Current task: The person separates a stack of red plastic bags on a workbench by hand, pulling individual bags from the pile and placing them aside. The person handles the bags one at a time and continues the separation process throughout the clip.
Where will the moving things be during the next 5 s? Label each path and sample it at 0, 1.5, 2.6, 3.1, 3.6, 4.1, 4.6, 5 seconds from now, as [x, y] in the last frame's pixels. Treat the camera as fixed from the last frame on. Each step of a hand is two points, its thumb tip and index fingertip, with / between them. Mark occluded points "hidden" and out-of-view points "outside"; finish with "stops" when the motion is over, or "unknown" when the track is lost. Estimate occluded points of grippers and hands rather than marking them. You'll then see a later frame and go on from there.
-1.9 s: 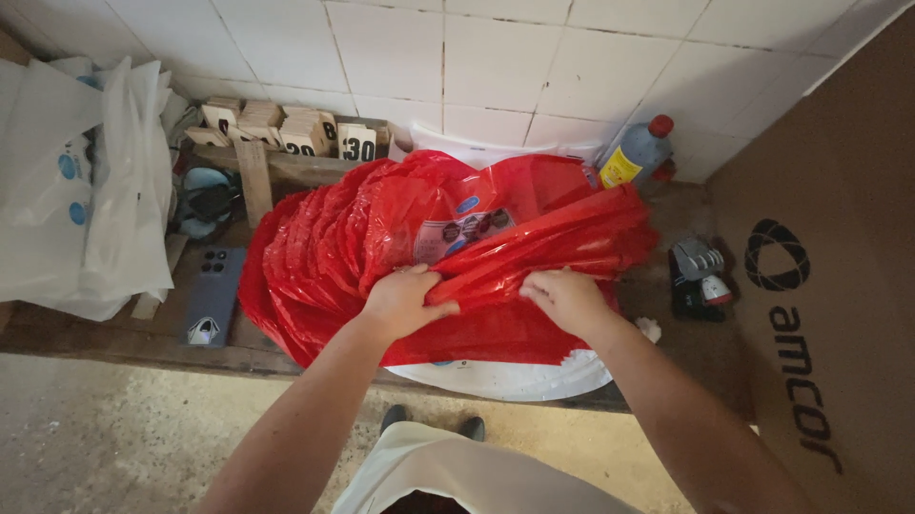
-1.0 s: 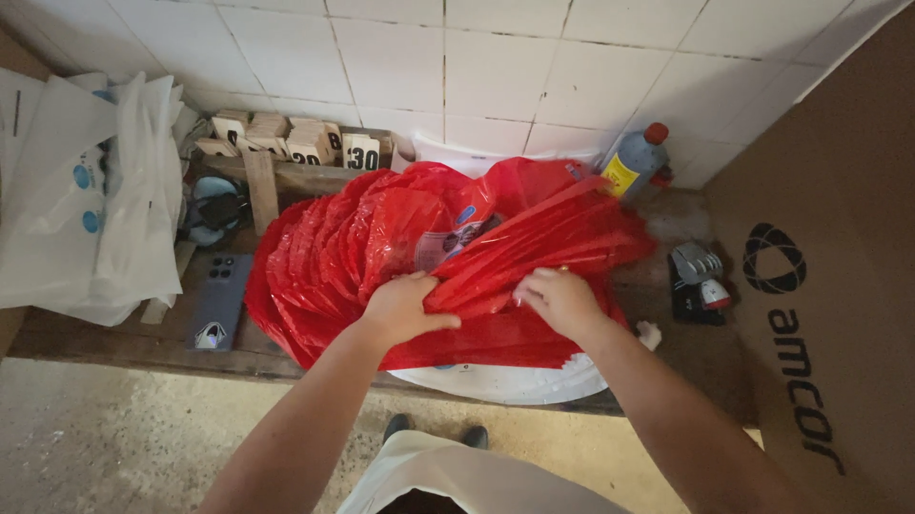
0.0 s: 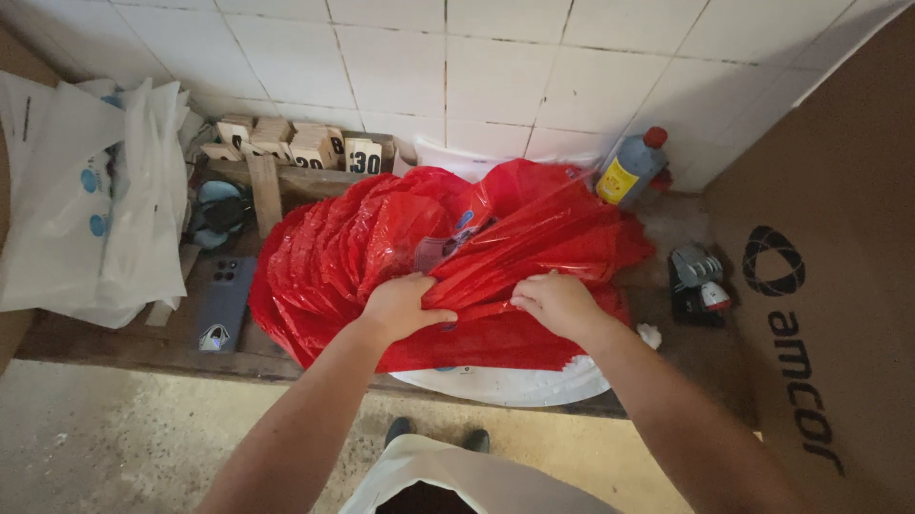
left hand: [455, 317]/[436, 287] [450, 309]/[433, 285] [456, 320]/[433, 291] [450, 308]/[432, 290] [449, 304]/[430, 291] [440, 305]/[429, 295] [441, 304]/[431, 293] [450, 313]/[430, 297]
right hand: [516, 301]/[517, 303] [516, 293]/[518, 291] [512, 292]/[510, 285] [513, 296]/[513, 295] [512, 304]/[513, 301] [512, 311]/[512, 311] [514, 331]/[514, 315] [513, 300]/[513, 293]

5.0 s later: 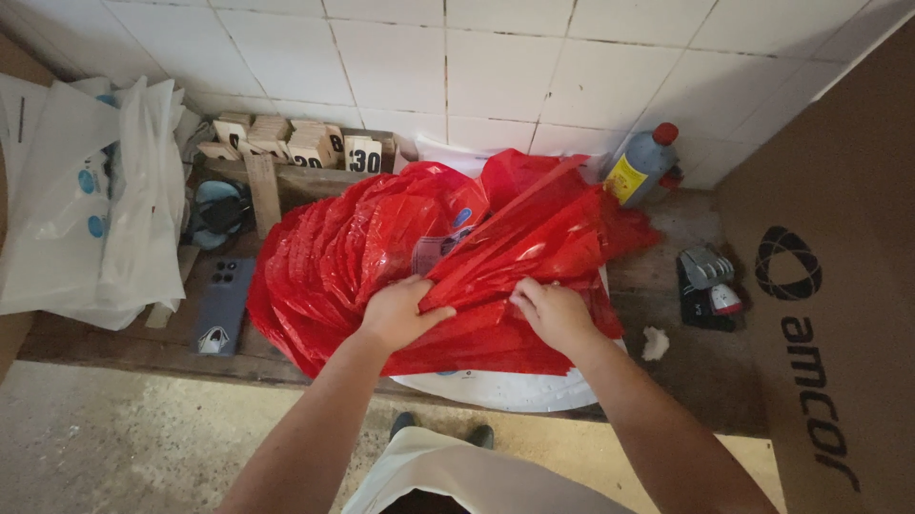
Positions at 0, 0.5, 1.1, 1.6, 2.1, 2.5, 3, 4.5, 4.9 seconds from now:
left hand: [452, 316]/[431, 299] [440, 300]/[431, 296] [445, 311]/[433, 297] [456, 331]/[433, 298] [447, 307]/[432, 297] [454, 329]/[434, 300] [452, 331]/[436, 291] [441, 306]/[434, 294] [444, 313]/[435, 292]
right hand: [516, 302]/[516, 294] [513, 324]/[513, 322] [506, 321]/[507, 316] [497, 305]/[500, 303] [501, 317]/[502, 314] [501, 300]/[504, 298] [497, 303]/[498, 296] [498, 329]/[503, 321] [496, 335]/[497, 316]

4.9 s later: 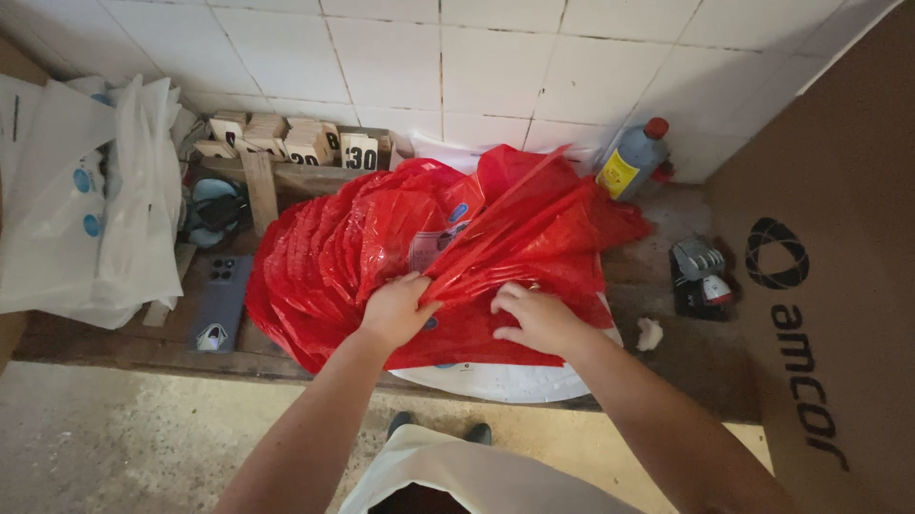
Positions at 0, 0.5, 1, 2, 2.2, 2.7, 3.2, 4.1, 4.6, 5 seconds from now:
left hand: [442, 307]/[433, 286] [445, 310]/[432, 289] [443, 304]/[430, 293] [444, 305]/[430, 295] [455, 325]/[430, 298] [447, 311]/[430, 291] [442, 298]/[427, 292] stops
right hand: [495, 327]/[495, 308] [496, 316]/[498, 304] [491, 323]/[494, 317] [498, 315]/[502, 313] [498, 298]/[500, 297] [495, 282]/[496, 278] [502, 313]/[503, 311] [498, 312]/[501, 307] [502, 318]/[502, 312] [494, 315]/[500, 310]

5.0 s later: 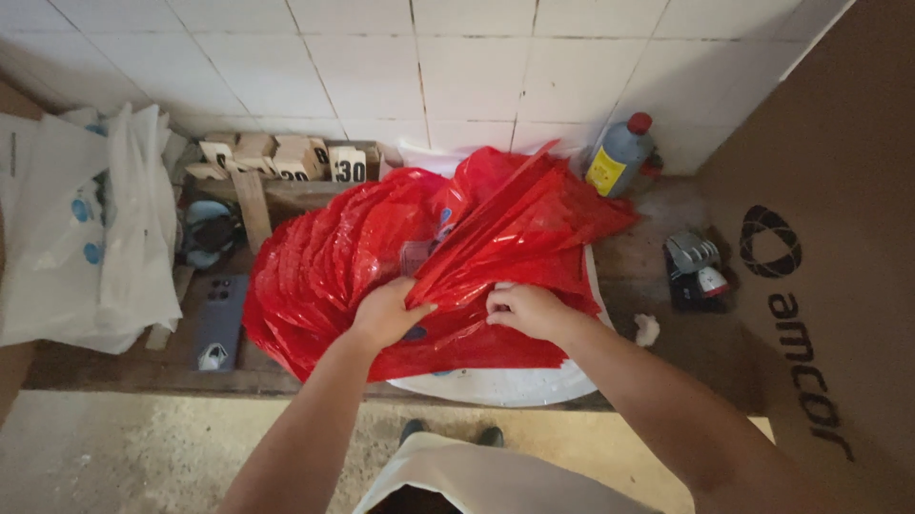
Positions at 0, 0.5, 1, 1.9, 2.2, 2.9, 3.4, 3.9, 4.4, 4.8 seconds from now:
left hand: [435, 309]/[421, 296] [432, 308]/[418, 299] [433, 310]/[421, 297] [446, 331]/[422, 303] [436, 310]/[421, 301] [432, 301]/[418, 296] [438, 324]/[421, 294] [428, 306]/[418, 294] [439, 326]/[423, 294] [428, 304]/[420, 292]
right hand: [487, 319]/[493, 313] [491, 323]/[491, 313] [489, 331]/[495, 316] [482, 296]/[484, 290] [489, 336]/[491, 325] [492, 326]/[488, 310] [483, 289]/[487, 288] [478, 294]/[480, 286] [481, 289]/[487, 288] [487, 319]/[494, 316]

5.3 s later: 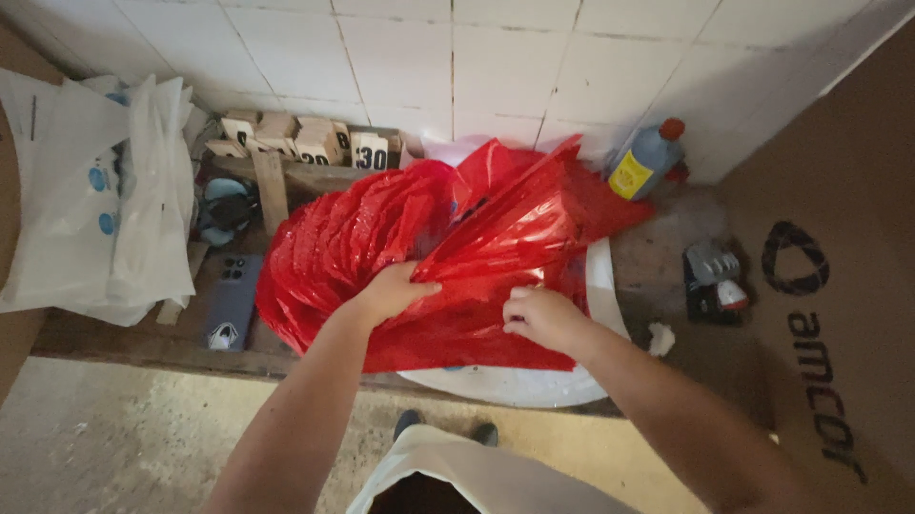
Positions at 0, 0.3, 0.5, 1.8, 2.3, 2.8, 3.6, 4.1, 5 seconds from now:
left hand: [442, 293]/[436, 280] [456, 312]/[444, 284] [446, 302]/[435, 284] [451, 321]/[438, 289] [451, 316]/[440, 278] [443, 313]/[436, 287] [444, 309]/[437, 285] [446, 325]/[436, 288] [440, 304]/[433, 287]
right hand: [504, 330]/[509, 322] [499, 291]/[506, 287] [498, 333]/[496, 307] [489, 290]/[493, 289] [490, 304]/[493, 302] [484, 318]/[488, 315] [481, 328]/[485, 314] [478, 310]/[483, 302] [486, 335]/[494, 332]

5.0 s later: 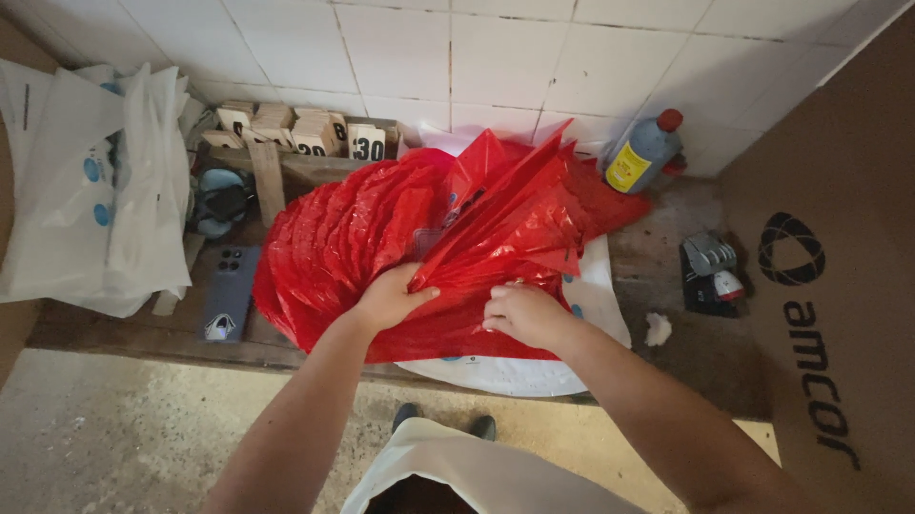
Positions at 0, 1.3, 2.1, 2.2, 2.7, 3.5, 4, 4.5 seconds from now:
left hand: [437, 295]/[431, 279] [432, 291]/[430, 269] [430, 290]/[428, 270] [431, 290]/[429, 268] [444, 311]/[434, 284] [438, 298]/[429, 279] [428, 297]/[424, 269] [434, 317]/[425, 276]
right hand: [484, 327]/[492, 323] [486, 329]/[492, 323] [485, 342]/[489, 324] [487, 338]/[490, 323] [467, 279]/[480, 280] [514, 294]/[523, 293] [505, 342]/[505, 328] [497, 285]/[499, 281]

